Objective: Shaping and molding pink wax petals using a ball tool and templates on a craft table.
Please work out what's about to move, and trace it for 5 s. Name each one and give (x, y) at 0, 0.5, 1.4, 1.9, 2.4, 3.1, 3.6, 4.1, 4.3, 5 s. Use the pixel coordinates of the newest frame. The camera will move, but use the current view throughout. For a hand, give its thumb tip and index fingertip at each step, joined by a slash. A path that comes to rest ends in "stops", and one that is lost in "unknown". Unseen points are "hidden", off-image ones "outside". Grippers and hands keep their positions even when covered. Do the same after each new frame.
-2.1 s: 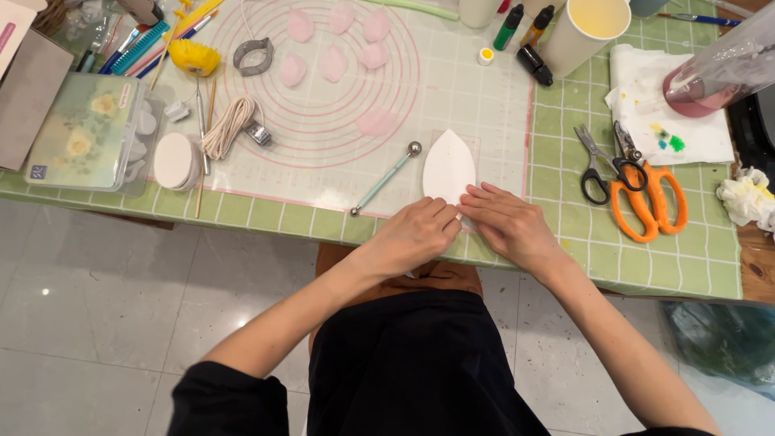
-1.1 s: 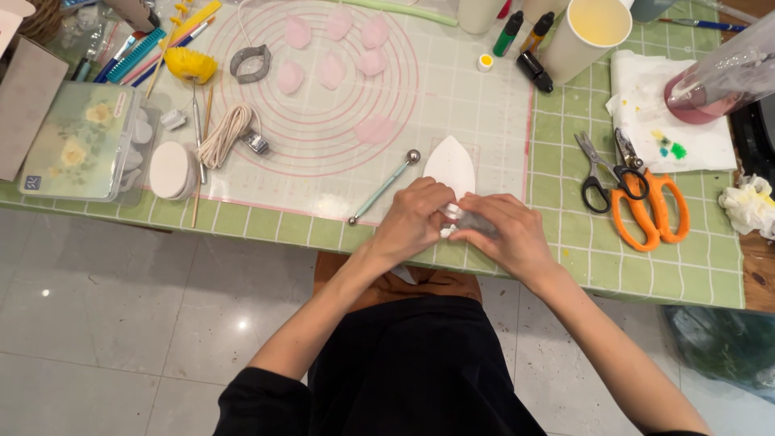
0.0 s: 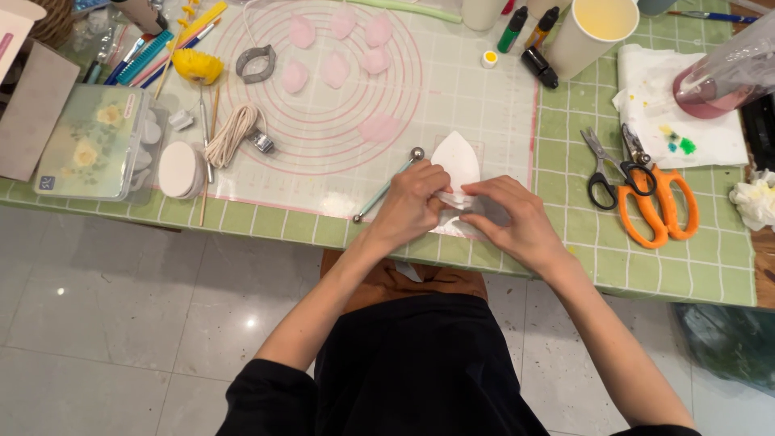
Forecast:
white leaf-shaped silicone mold half: (454, 205) (451, 205) (452, 199) (455, 203) (454, 198) (456, 196) (458, 196) (456, 194) (462, 190) (458, 188)
left hand: (436, 195)/(443, 195) (452, 212)/(441, 199) (428, 197)/(431, 194) (434, 196)/(440, 190) (430, 192)/(437, 191) (431, 193)/(443, 173) (432, 188)/(439, 185) (434, 187)/(444, 169) (437, 183)/(445, 178) (436, 183)/(440, 179)
right hand: (467, 220)/(467, 190) (470, 204)/(469, 192) (473, 200)/(471, 189) (477, 207)/(469, 191) (481, 195)/(470, 183) (483, 195)/(470, 180) (475, 197)/(464, 176) (483, 190)/(463, 176) stops

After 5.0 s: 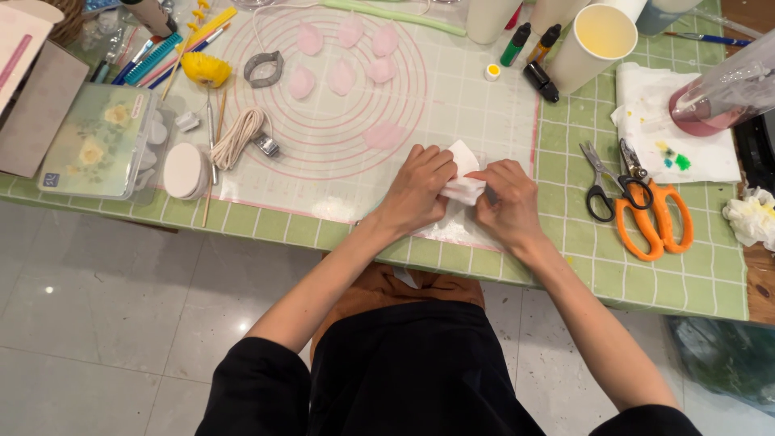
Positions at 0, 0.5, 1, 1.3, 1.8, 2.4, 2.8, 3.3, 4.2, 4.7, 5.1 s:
white leaf-shaped silicone mold half: (464, 160) (465, 164) (465, 163) (466, 161) (461, 166) (466, 181) (464, 179) (468, 184) (477, 173) (485, 166) (485, 163)
white leaf-shaped silicone mold half: (463, 193) (462, 194) (462, 195) (462, 196) (462, 195) (459, 206) (461, 209) (463, 212) (472, 208) (470, 219) (470, 219)
left hand: (441, 187)/(445, 183) (445, 184)/(443, 179) (443, 185)/(441, 181) (444, 186)/(443, 182) (438, 193)/(446, 182) (457, 220)/(457, 182) (439, 197)/(447, 194) (436, 196)/(452, 198) (449, 204)/(455, 202) (464, 171)/(455, 177) (476, 178)/(467, 171)
right hand: (488, 194)/(471, 176) (482, 196)/(471, 176) (473, 191)/(463, 178) (477, 189)/(461, 179) (485, 193)/(462, 176) (474, 201)/(472, 187) (472, 206)/(464, 189) (483, 221)/(471, 220) (487, 205)/(463, 212) (479, 214)/(459, 211) (469, 230)/(458, 210)

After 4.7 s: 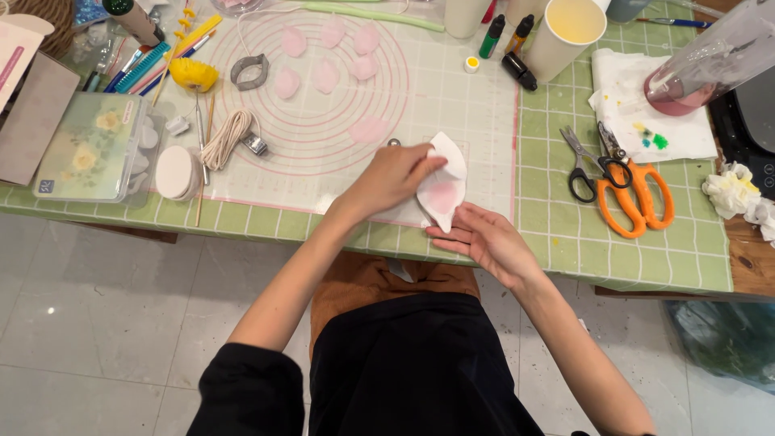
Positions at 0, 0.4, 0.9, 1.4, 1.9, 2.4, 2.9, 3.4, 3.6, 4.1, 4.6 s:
white leaf-shaped silicone mold half: (449, 157) (448, 152) (451, 156) (490, 154) (480, 154) stops
teal-handled metal ball tool: (392, 144) (392, 144) (392, 144) (392, 144) (392, 144) (392, 144) (392, 144) (374, 177) (367, 168) (432, 199) (435, 186)
pink wax petal: (443, 195) (443, 195) (446, 196) (448, 198) (450, 199) (444, 195) (471, 186) (466, 188) (467, 188) (469, 192) (473, 191)
left hand: (444, 168)/(436, 174) (455, 174)/(448, 168) (453, 204)/(460, 190) (508, 181)/(494, 170) (440, 214)/(442, 198) (439, 187)/(439, 182) (467, 208)/(465, 198) (377, 190)/(367, 178) (362, 175)/(359, 173) (432, 205)/(422, 202) (433, 190)/(429, 195)
right hand: (462, 210)/(443, 208) (453, 226)/(443, 208) (453, 227)/(443, 209) (455, 227)/(443, 214) (453, 224)/(448, 213) (475, 204)/(447, 220) (527, 158)/(453, 154) (519, 147)/(449, 137) (522, 149)/(451, 138) (522, 152)/(461, 143) (527, 154)/(464, 145)

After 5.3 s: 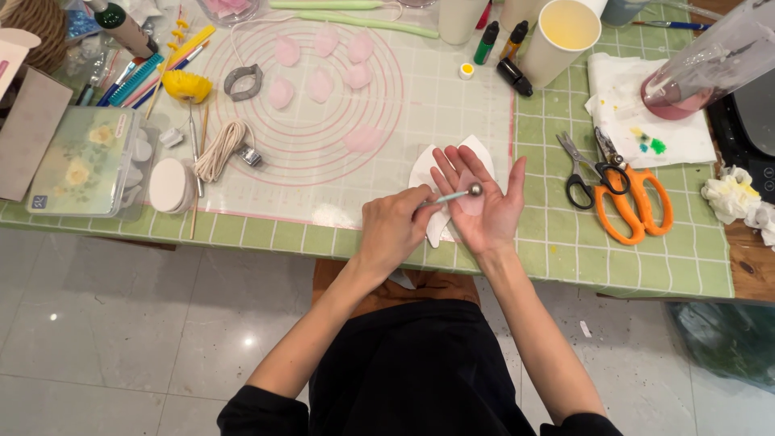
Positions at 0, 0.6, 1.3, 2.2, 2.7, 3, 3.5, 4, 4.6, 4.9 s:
teal-handled metal ball tool: (437, 201) (439, 184) (451, 203) (446, 208) (426, 202) (425, 194) (428, 193) (438, 205) stops
left hand: (440, 209)/(434, 202) (438, 188)/(438, 192) (451, 209)/(445, 206) (446, 209)/(437, 210) (429, 204)/(420, 206) (422, 189)/(415, 205) (431, 194)/(411, 197) (441, 206)/(427, 208) (438, 192)/(426, 208) (450, 208)/(430, 210)
right hand: (528, 159)/(460, 150) (531, 157)/(465, 144) (534, 159)/(472, 137) (537, 158)/(469, 139) (523, 157)/(462, 148) (514, 154)/(458, 148) (508, 154)/(457, 149) (515, 154)/(463, 146) (515, 156)/(462, 157) (515, 156)/(463, 158)

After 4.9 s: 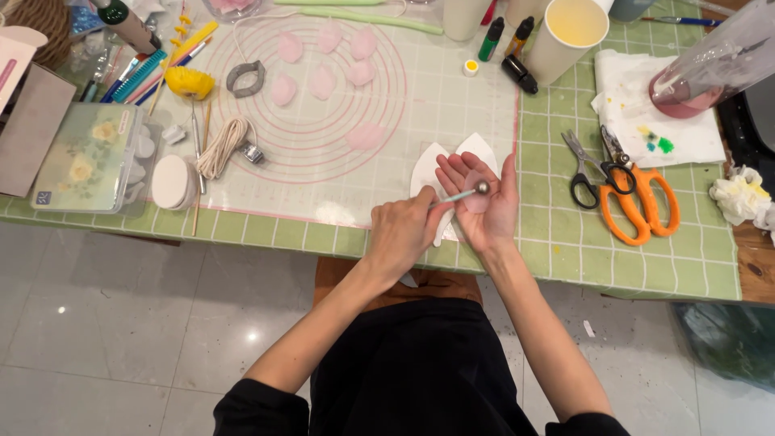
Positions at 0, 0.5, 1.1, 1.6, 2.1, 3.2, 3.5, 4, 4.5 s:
teal-handled metal ball tool: (443, 201) (446, 193) (453, 206) (446, 189) (438, 197) (350, 177) stops
pink wax petal: (476, 194) (476, 194) (477, 192) (477, 195) (477, 191) (438, 202) (428, 204) (428, 216) (428, 216)
left hand: (452, 208)/(431, 210) (447, 190)/(429, 205) (445, 213)/(448, 210) (448, 191)/(444, 196) (440, 200)/(433, 204) (425, 191)/(421, 187) (410, 194)/(403, 191) (415, 202)/(421, 193) (413, 201)/(418, 196)
right hand: (517, 156)/(465, 158) (519, 155)/(464, 160) (530, 157)/(462, 149) (532, 159)/(466, 152) (528, 156)/(472, 150) (461, 170)/(427, 160) (437, 194)/(420, 194) (432, 204)/(415, 205) (433, 205)/(416, 208)

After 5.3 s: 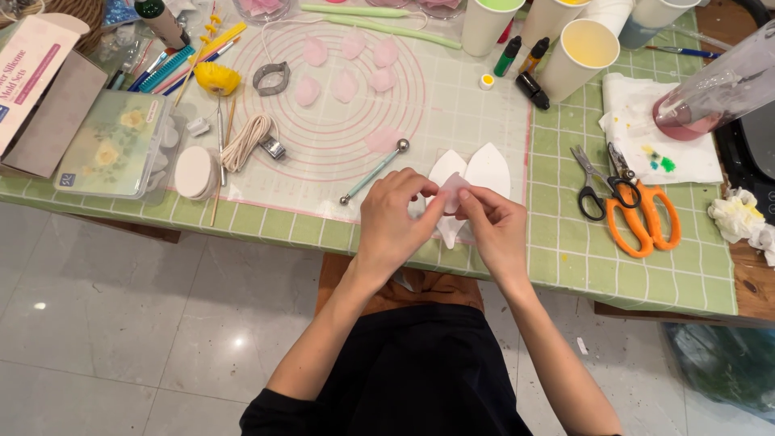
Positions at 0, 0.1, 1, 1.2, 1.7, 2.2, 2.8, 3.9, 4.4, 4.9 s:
pink wax petal: (452, 194) (451, 194) (438, 190) (404, 165) (360, 143) (320, 124) stops
pink wax petal: (383, 140) (383, 140) (383, 140) (383, 140) (383, 140) (383, 140) (383, 140) (399, 144) (380, 146) (443, 177)
left hand: (442, 195)/(433, 196) (445, 201)/(435, 200) (430, 186)/(418, 192) (397, 160)/(389, 169) (336, 115)/(338, 105) (400, 157)/(398, 143) (382, 140)/(397, 132) (387, 143)/(399, 135) (388, 133)/(387, 127) (450, 141)/(449, 137)
right hand: (462, 196)/(455, 192) (462, 197)/(454, 193) (453, 200)/(451, 186) (456, 196)/(448, 185) (469, 204)/(469, 196) (472, 202)/(467, 197) (473, 202)/(467, 198) (475, 201)/(467, 197) (478, 198)/(471, 188) (456, 162)/(448, 154)

